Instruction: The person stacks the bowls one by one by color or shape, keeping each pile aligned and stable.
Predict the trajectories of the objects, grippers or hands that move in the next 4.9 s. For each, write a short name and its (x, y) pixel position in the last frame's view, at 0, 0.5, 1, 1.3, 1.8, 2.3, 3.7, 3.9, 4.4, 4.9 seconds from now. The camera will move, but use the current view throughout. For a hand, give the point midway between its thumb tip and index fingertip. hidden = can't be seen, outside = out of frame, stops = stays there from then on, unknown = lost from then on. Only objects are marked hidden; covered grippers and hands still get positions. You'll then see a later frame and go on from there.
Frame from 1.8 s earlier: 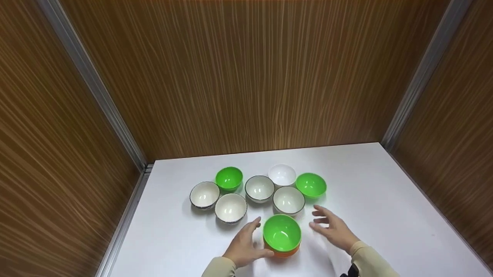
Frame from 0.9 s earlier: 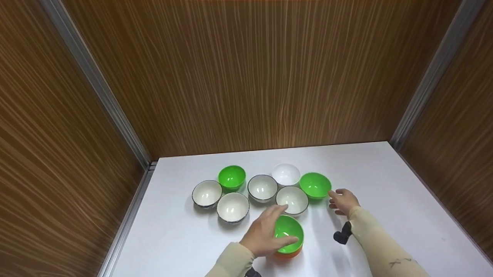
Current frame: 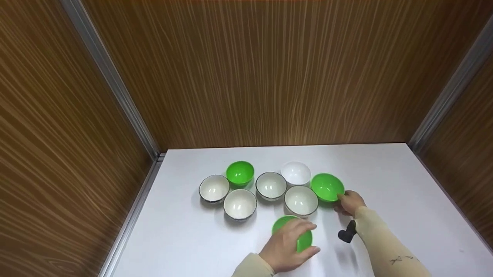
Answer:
green plastic bowl: (327, 188) (336, 202) (339, 223) (345, 235) (344, 244) (344, 245) (322, 228) (309, 225) (295, 223) (291, 229)
left hand: (321, 234) (332, 242) (342, 254) (341, 255) (339, 257) (339, 254) (314, 227) (301, 224) (286, 221) (283, 227)
right hand: (344, 192) (356, 203) (354, 212) (351, 217) (348, 224) (350, 225) (334, 211) (325, 211) (313, 221) (308, 227)

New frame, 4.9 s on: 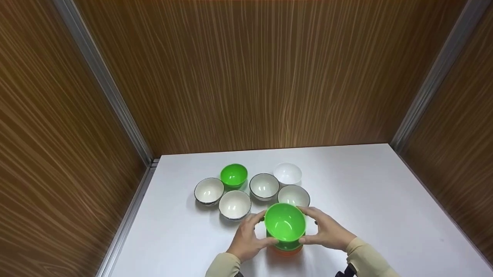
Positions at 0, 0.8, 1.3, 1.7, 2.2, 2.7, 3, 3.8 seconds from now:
left hand: (277, 222) (277, 228) (278, 229) (278, 230) (278, 229) (277, 230) (271, 226) (240, 184)
right hand: (301, 221) (301, 226) (301, 228) (301, 228) (301, 228) (301, 228) (307, 229) (320, 228)

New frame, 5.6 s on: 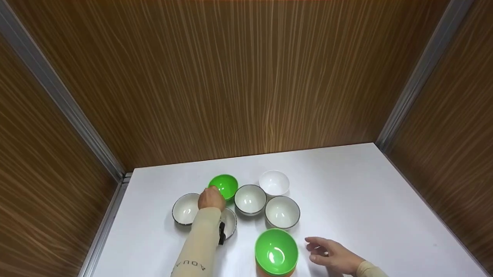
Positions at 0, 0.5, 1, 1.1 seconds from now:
left hand: (222, 195) (219, 194) (214, 186) (213, 183)

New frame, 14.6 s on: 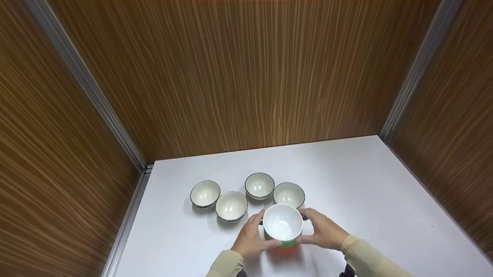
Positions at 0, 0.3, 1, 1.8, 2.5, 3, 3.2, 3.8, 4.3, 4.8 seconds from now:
white plastic bowl: (283, 222) (283, 223) (284, 223) (319, 215) (337, 201) (340, 191) (340, 187) (343, 177) stops
stack of green and orange bowls: (283, 247) (283, 247) (284, 247) (317, 239) (334, 221) (336, 212) (337, 207) (340, 197) stops
left hand: (277, 222) (267, 222) (266, 225) (301, 221) (322, 213) (314, 218) (305, 219) (265, 224) (258, 228) (262, 226)
right hand: (299, 223) (304, 226) (305, 235) (335, 229) (334, 224) (337, 214) (340, 209) (346, 201) (340, 207) (315, 208)

